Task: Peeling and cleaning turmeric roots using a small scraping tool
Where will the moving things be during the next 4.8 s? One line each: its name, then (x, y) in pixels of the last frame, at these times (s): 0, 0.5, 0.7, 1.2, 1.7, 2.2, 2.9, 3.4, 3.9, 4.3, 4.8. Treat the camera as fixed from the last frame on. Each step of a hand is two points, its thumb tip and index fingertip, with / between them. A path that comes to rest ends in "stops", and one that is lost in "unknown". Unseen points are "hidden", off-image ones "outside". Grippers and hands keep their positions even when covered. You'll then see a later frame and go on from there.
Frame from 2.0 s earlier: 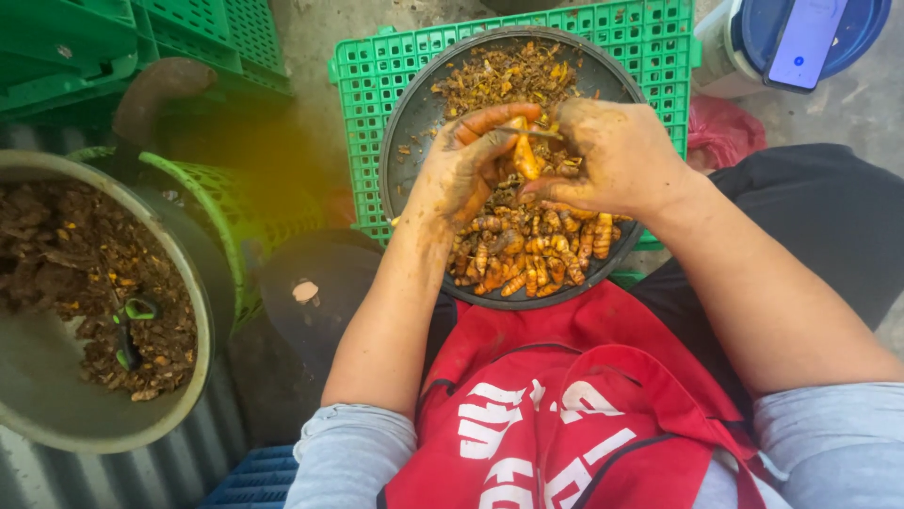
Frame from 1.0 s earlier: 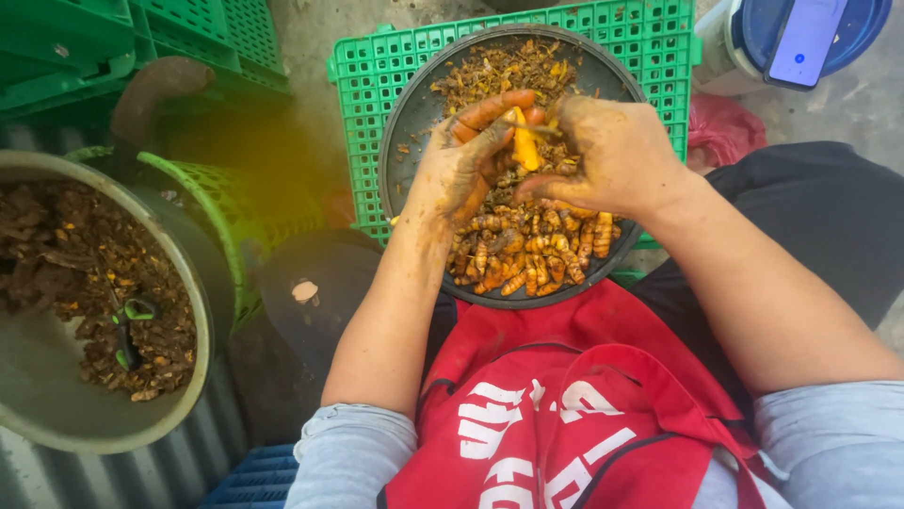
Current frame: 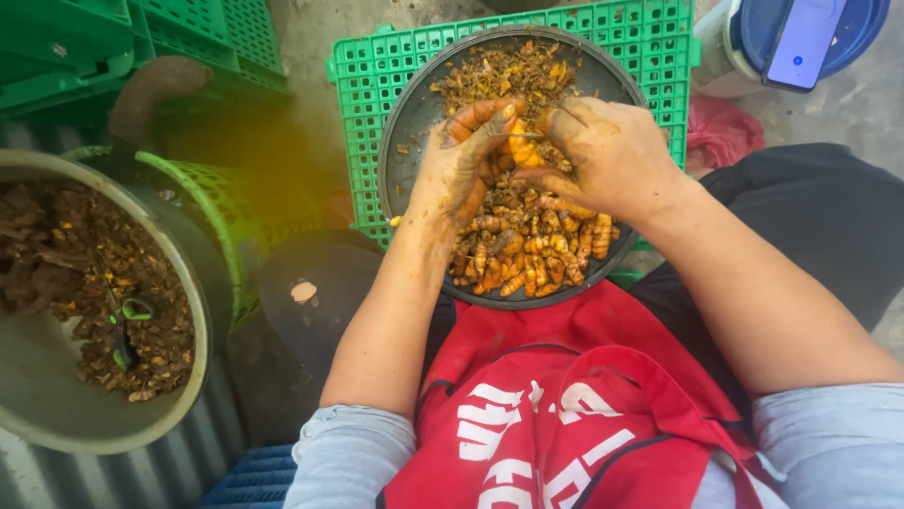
small paring knife: (534, 136) (537, 135) (527, 147) (523, 138) (533, 149) (536, 129) (559, 119) (534, 128) (545, 133) (535, 139) (528, 143)
short tapered turmeric root: (521, 147) (524, 153) (520, 155) (523, 155) (522, 151) (523, 140) (543, 129) (526, 136) (525, 127) (521, 124) (522, 137)
left hand: (510, 120)/(518, 105) (519, 120)/(517, 121) (523, 114)/(520, 118) (520, 121)/(515, 121) (516, 115)/(510, 121) (514, 106)/(522, 106) (518, 131)/(520, 94) (506, 126)/(509, 86) stops
right hand: (515, 182)/(564, 138) (515, 198)/(565, 136) (513, 192)/(560, 149) (518, 187)/(562, 154) (516, 187)/(563, 158) (523, 159)/(575, 150) (539, 142)/(577, 139) (519, 170)/(565, 134) (530, 154)/(575, 142) (532, 155)/(575, 149) (517, 174)/(573, 156)

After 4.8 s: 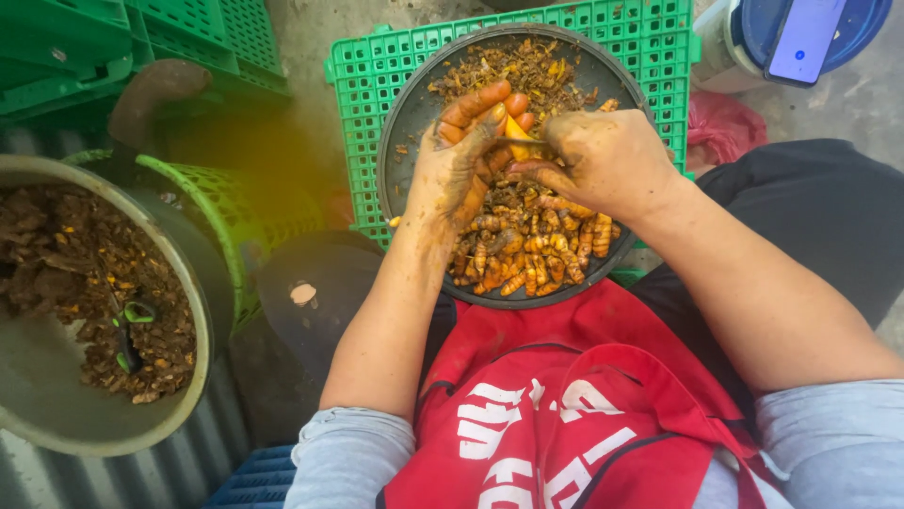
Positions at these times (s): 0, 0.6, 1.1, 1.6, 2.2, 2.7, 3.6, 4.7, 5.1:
left hand: (498, 117)/(504, 90) (504, 114)/(503, 97) (502, 114)/(494, 100) (510, 112)/(502, 107) (507, 106)/(497, 103) (511, 109)/(501, 105) (511, 114)/(511, 100) (516, 108)/(513, 94) (518, 109)/(517, 95)
right hand: (514, 174)/(571, 155) (511, 170)/(559, 159) (506, 185)/(563, 148) (510, 194)/(545, 141) (517, 176)/(547, 151) (511, 182)/(546, 138) (516, 176)/(560, 138) (516, 175)/(553, 156) (510, 175)/(544, 144)

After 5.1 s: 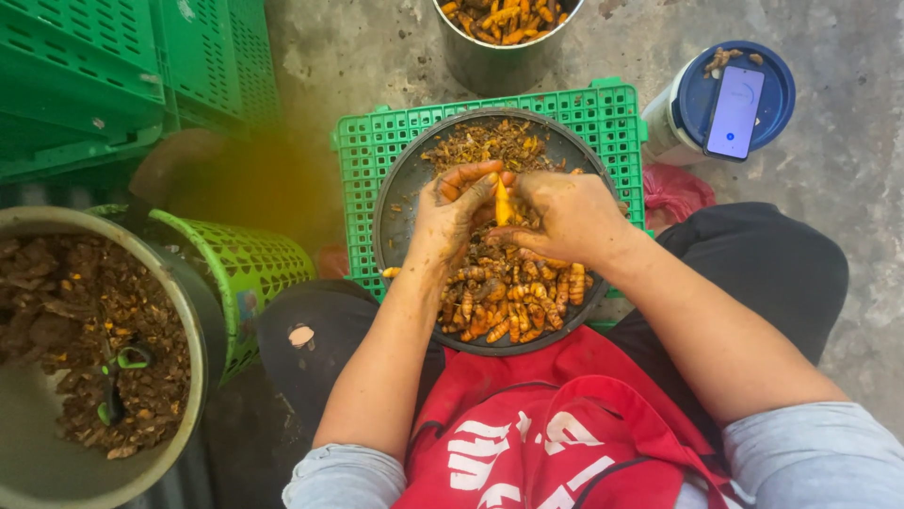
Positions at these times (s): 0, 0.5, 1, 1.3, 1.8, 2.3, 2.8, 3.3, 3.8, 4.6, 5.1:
small paring knife: (514, 195) (505, 213) (507, 206) (514, 182) (512, 195) (520, 248) (524, 240) (540, 199) (538, 200) (495, 205) (489, 200)
short tapered turmeric root: (503, 204) (498, 191) (501, 193) (501, 197) (501, 195) (460, 256) hidden hidden hidden hidden hidden
left hand: (498, 175)/(497, 164) (489, 174)/(492, 158) (494, 174)/(491, 156) (492, 180)/(498, 157) (495, 184)/(495, 163) (474, 243)/(471, 236) (480, 178)/(467, 150) (468, 252)/(480, 242) (471, 285)/(484, 248) (472, 207)/(483, 192) (421, 177)/(476, 167)
right hand: (492, 229)/(521, 203) (501, 227)/(529, 206) (495, 222)/(534, 206) (495, 231)/(523, 181) (501, 218)/(524, 192) (530, 272)/(560, 257) (520, 270)/(570, 250) (546, 234)/(569, 197) (549, 236)/(570, 201) (502, 228)/(518, 223) (495, 215)/(510, 211)

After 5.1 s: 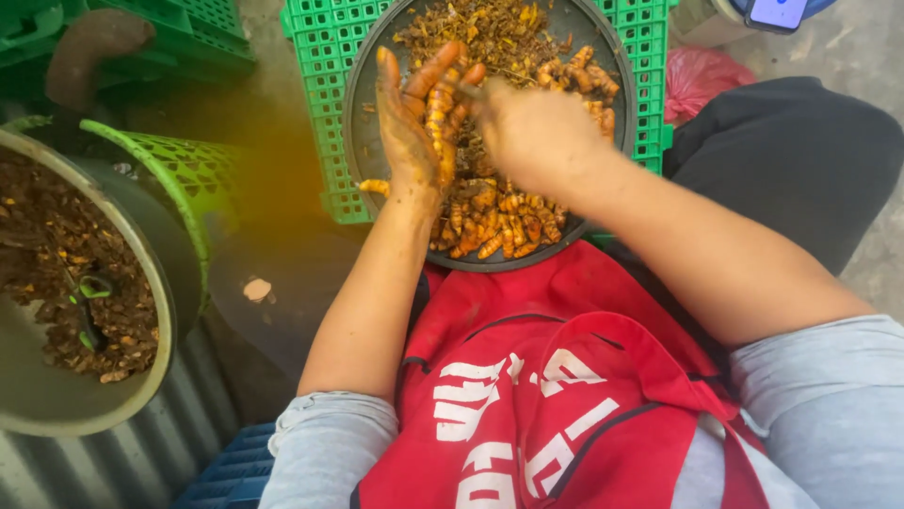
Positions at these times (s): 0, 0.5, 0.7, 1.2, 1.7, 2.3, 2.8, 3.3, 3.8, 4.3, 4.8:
small paring knife: (470, 92) (453, 124) hidden hidden hidden (468, 70) (442, 136) (458, 119) (475, 65) (453, 113) (484, 58)
long curved turmeric root: (439, 110) (438, 101) (440, 103) (438, 105) (438, 100) (444, 97) (440, 95) (443, 102) (442, 91) (446, 95) (456, 100)
left hand: (381, 61)/(453, 47) (351, 76)/(450, 52) (356, 69)/(451, 51) (350, 67)/(459, 53) (350, 68)/(457, 48) (355, 64)/(463, 47) (352, 70)/(457, 51) (354, 72)/(462, 51) (378, 47)/(458, 34) (371, 62)/(459, 41) (389, 64)/(468, 45)
right hand: (478, 110)/(498, 105) (458, 147)/(473, 135) (474, 148)/(474, 126) (468, 128)/(484, 110) (474, 115)/(491, 117) (477, 97)/(496, 75) (461, 164)/(471, 145) (466, 138)/(484, 133) (483, 91)/(496, 73) (469, 141)/(485, 129) (492, 84)/(512, 81)

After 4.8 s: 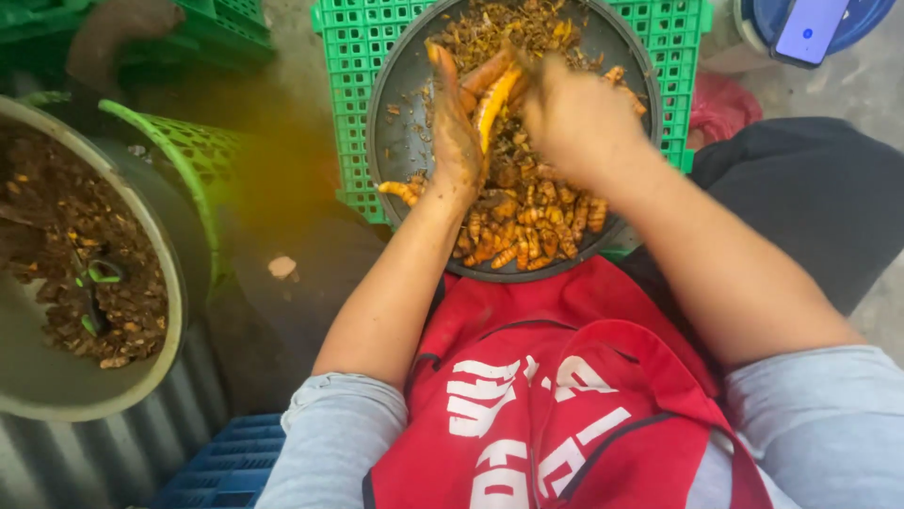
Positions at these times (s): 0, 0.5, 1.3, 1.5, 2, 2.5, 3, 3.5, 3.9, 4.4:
small paring knife: (525, 65) (539, 53) (539, 54) (504, 98) (528, 63) (507, 105) (498, 108) (518, 85) (524, 63) (506, 115)
long curved turmeric root: (494, 105) (502, 96) (481, 91) (482, 97) (489, 107) (477, 101) (475, 105) (499, 86) (488, 95) (486, 103)
left hand: (434, 63)/(511, 50) (506, 129)/(517, 52) (476, 94)/(496, 43) (460, 76)/(500, 26) (477, 64)/(510, 56) (477, 75)/(503, 41) (476, 62)/(494, 55) (486, 69)/(512, 25) (484, 59)/(500, 24) (478, 73)/(507, 50)
right hand: (532, 92)/(551, 90) (540, 78)/(557, 72) (544, 75)/(552, 78) (514, 129)/(528, 123) (538, 93)/(553, 85) (514, 127)/(524, 107) (510, 138)/(504, 132) (498, 115)/(503, 118) (527, 78)/(537, 112) (504, 117)/(532, 124)

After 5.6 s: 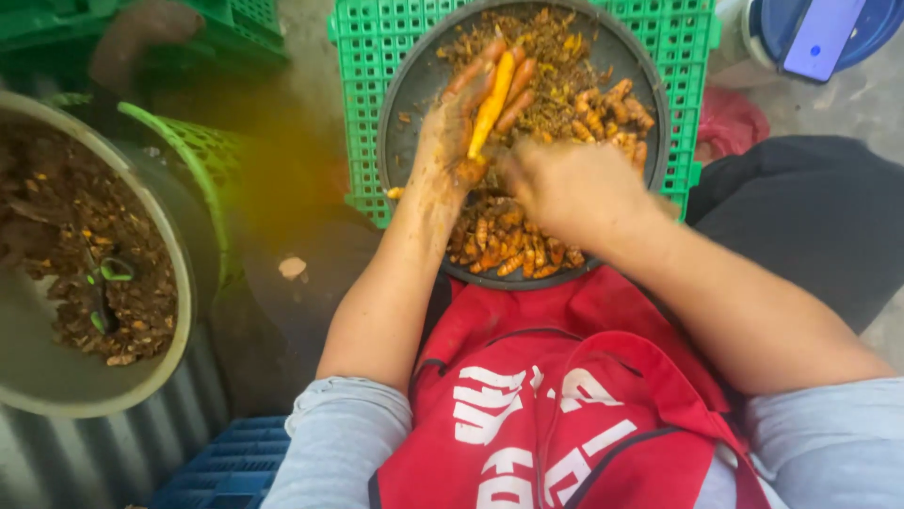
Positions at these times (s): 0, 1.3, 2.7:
left hand: (491, 76)/(502, 43) (481, 66)/(494, 43) (465, 63)/(491, 43)
right hand: (501, 167)/(533, 167) (494, 145)/(527, 154) (505, 144)/(530, 142)

